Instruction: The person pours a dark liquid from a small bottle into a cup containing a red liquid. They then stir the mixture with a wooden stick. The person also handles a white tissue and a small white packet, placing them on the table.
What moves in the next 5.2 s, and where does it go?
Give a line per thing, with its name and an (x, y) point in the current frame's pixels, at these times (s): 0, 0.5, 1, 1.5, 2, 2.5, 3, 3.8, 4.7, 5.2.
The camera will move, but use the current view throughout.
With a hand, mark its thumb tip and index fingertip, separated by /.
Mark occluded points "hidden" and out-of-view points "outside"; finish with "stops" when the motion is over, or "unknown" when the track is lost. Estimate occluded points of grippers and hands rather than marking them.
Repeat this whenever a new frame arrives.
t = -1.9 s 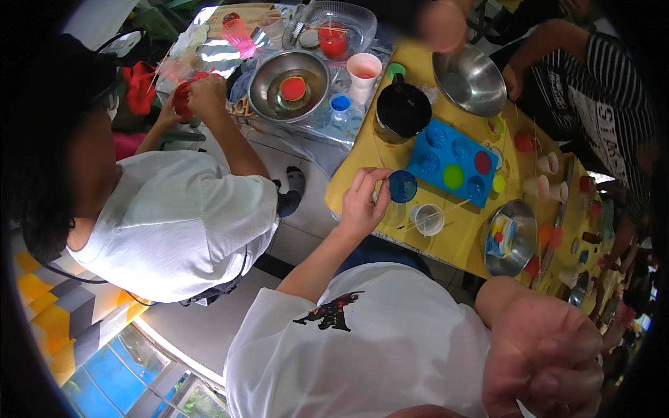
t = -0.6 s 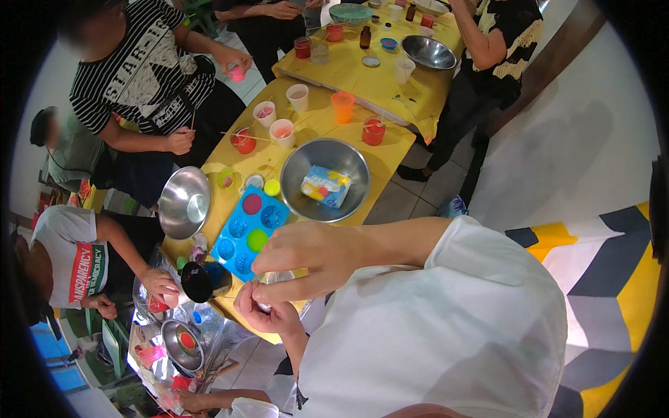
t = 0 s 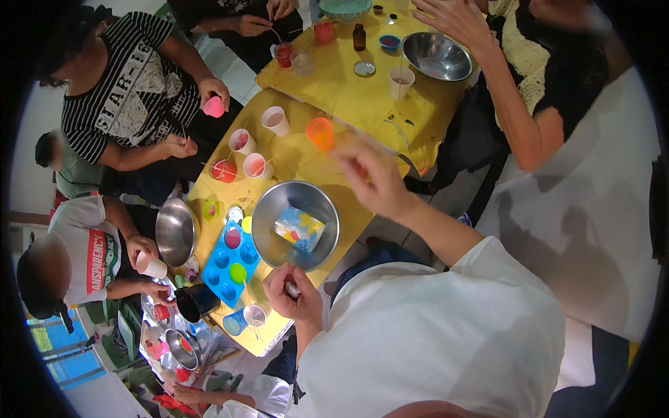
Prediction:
brown glass bottle with white label: (359, 38) (359, 38) (359, 38) (359, 38) (365, 34) (357, 26) (321, 22) (322, 57) (357, 78) (359, 74)
crumpled white tissue: (293, 291) (290, 293) (287, 272) (288, 251) (295, 242) (293, 242) (302, 255) (289, 272) (291, 235) (302, 227)
left hand: (295, 268)/(286, 266) (291, 274)/(283, 273) (292, 256)/(283, 252) (289, 241)/(282, 236) (297, 232)/(288, 227) (295, 230)/(285, 224) (307, 238)/(295, 235) (293, 256)/(281, 253) (293, 218)/(285, 214) (304, 210)/(298, 207)
right hand: (343, 166)/(335, 157) (346, 76)/(348, 69) (351, 53)/(361, 49) (354, 39)/(380, 37) (356, 39)/(381, 38) (351, 32)/(367, 30) (340, 43)/(342, 15) (327, 74)/(331, 50) (348, 88)/(360, 74) (377, 43)/(405, 23)

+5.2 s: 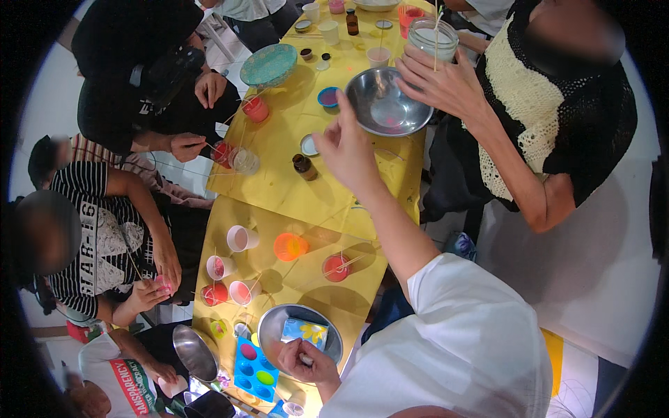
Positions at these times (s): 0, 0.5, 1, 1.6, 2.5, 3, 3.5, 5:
crumpled white tissue: (306, 359) (335, 359) (333, 381) (331, 405) (362, 381) (368, 371) (360, 371) (329, 383)
left hand: (302, 342)/(296, 344) (343, 339)/(333, 346) (349, 362)/(342, 376) (336, 385)/(330, 399) (367, 357)/(365, 371) (371, 344)/(371, 359) (361, 347)/(359, 360) (327, 361)/(325, 371)
right hand: (314, 139)/(340, 95) (331, 148)/(340, 142) (314, 328)/(312, 322) (319, 354)/(314, 350) (424, 248)/(424, 243) (376, 218)/(376, 200) (312, 181)/(313, 164) (270, 148)/(270, 138)

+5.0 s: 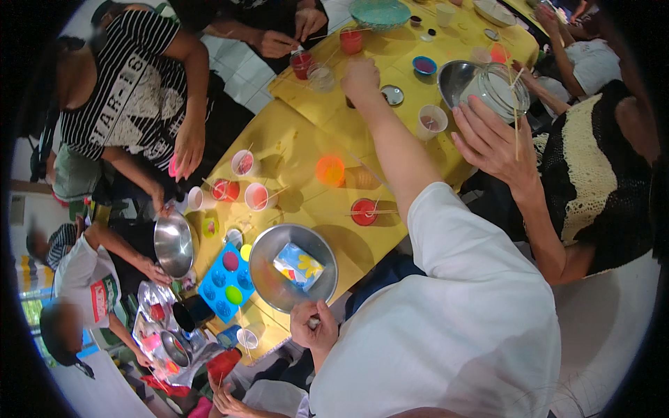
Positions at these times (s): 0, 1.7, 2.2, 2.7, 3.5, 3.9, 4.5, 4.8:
brown glass bottle: hidden hidden hidden hidden (255, 398) (231, 393) (209, 390) (197, 389)
black bottle cap: hidden hidden hidden hidden (246, 403) (217, 394) (209, 374) (204, 367)
left hand: (320, 299)/(315, 310) (302, 302)/(284, 303) (309, 304)/(293, 305) (315, 301)/(297, 303) (274, 351)/(249, 354) (252, 363)/(229, 364) (236, 357)/(215, 356) (229, 353)/(205, 351)
right hand: (349, 76)/(353, 67) (280, 331)/(284, 312) (284, 329)/(281, 315) (301, 335)/(284, 322) (260, 373)/(250, 376) (236, 375)/(220, 377) (231, 353)/(213, 346) (230, 343)/(212, 337)

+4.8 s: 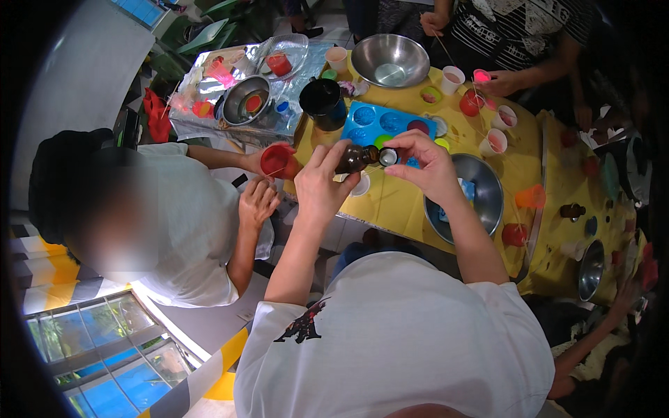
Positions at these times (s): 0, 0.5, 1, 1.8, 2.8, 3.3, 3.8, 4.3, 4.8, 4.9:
brown glass bottle: (353, 159) (364, 148) (364, 143) (363, 140) (364, 138) (366, 136) (360, 139) (325, 187) (311, 214) (311, 214)
black bottle cap: (388, 157) (400, 151) (399, 148) (398, 147) (399, 146) (400, 144) (401, 132) (391, 133) stops
left hand: (353, 173)/(348, 142) (358, 165)/(359, 130) (351, 159)/(358, 125) (347, 153)/(359, 120) (346, 148)/(362, 116) (351, 152)/(363, 119) (372, 150)/(357, 124) (342, 188)/(321, 166) (330, 214)/(305, 195) (329, 213)/(304, 196)
right hand: (389, 171)/(387, 147) (397, 166)/(402, 142) (395, 163)/(402, 140) (393, 161)/(401, 139) (393, 159)/(402, 138) (395, 159)/(402, 137) (398, 143)/(401, 126) (391, 144)/(390, 128) (393, 147)/(390, 133) (394, 147)/(390, 134)

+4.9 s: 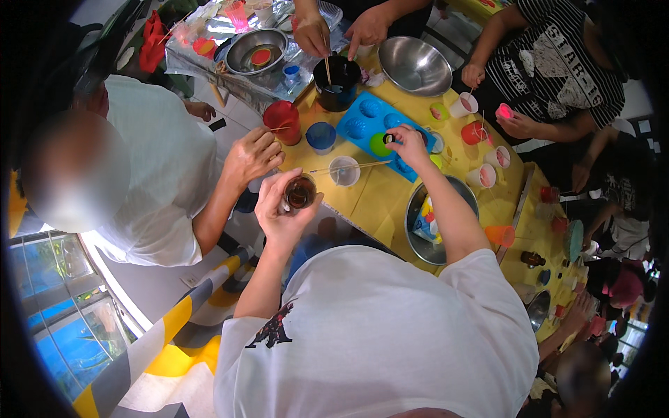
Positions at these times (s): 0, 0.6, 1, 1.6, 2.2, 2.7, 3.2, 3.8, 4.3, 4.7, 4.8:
brown glass bottle: (299, 192) (299, 190) (298, 191) (299, 190) (312, 160) (312, 140) (314, 121) (306, 160) (303, 167) (316, 161) (319, 162)
black bottle cap: (389, 138) (389, 139) (386, 138) (392, 135) (373, 104) (361, 97) (356, 112) (355, 119) (349, 146) (359, 157) (361, 158)
crumpled white tissue: (285, 206) (284, 204) (284, 206) (292, 190) (301, 175) (299, 156) (297, 165) (294, 175) (291, 182) (300, 176) (303, 177)
left hand: (316, 197)/(298, 172) (316, 194)/(297, 170) (316, 195)/(296, 171) (315, 195)/(297, 170) (330, 168)/(316, 142) (329, 148)/(313, 123) (323, 132)/(314, 105) (321, 169)/(309, 143) (319, 175)/(306, 151) (331, 174)/(321, 146) (333, 174)/(323, 147)
right hand: (388, 148)/(388, 134) (390, 148)/(387, 135) (390, 142)/(383, 136) (390, 144)/(391, 129) (367, 110)/(374, 98) (356, 106)/(363, 89) (351, 124)/(360, 102) (348, 132)/(358, 111) (345, 159)/(352, 136) (355, 172)/(364, 146) (356, 174)/(366, 147)

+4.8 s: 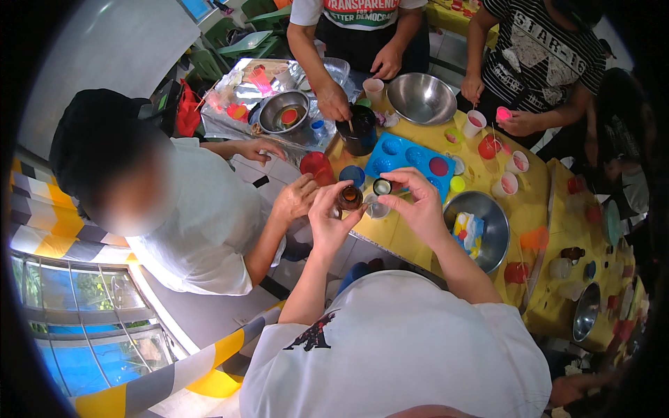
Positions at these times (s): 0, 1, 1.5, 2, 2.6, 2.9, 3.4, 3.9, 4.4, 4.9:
brown glass bottle: (349, 198) (353, 204) (347, 188) (343, 177) (342, 172) (341, 169) (341, 167) (342, 165) (342, 162) (320, 191)
black bottle cap: (382, 187) (383, 192) (380, 183) (375, 178) (373, 176) (371, 174) (370, 173) (372, 170) (377, 152) (368, 124)
crumpled white tissue: (338, 212) (341, 217) hidden hidden hidden hidden hidden hidden hidden (312, 209)
left hand: (363, 206)/(350, 184) (366, 213)/(354, 190) (357, 199)/(346, 174) (339, 191)/(339, 162) (330, 184)/(335, 154) (331, 183)/(336, 152) (327, 180)/(337, 149) (332, 179)/(337, 149) (350, 172)/(339, 148) (333, 195)/(316, 176)
right hand: (380, 201)/(383, 177) (381, 205)/(386, 182) (380, 195)/(381, 172) (371, 191)/(378, 170) (368, 187)/(375, 167) (367, 185)/(375, 165) (367, 184)/(374, 164) (367, 183)/(375, 162) (373, 162)/(379, 145) (363, 130)/(368, 119)

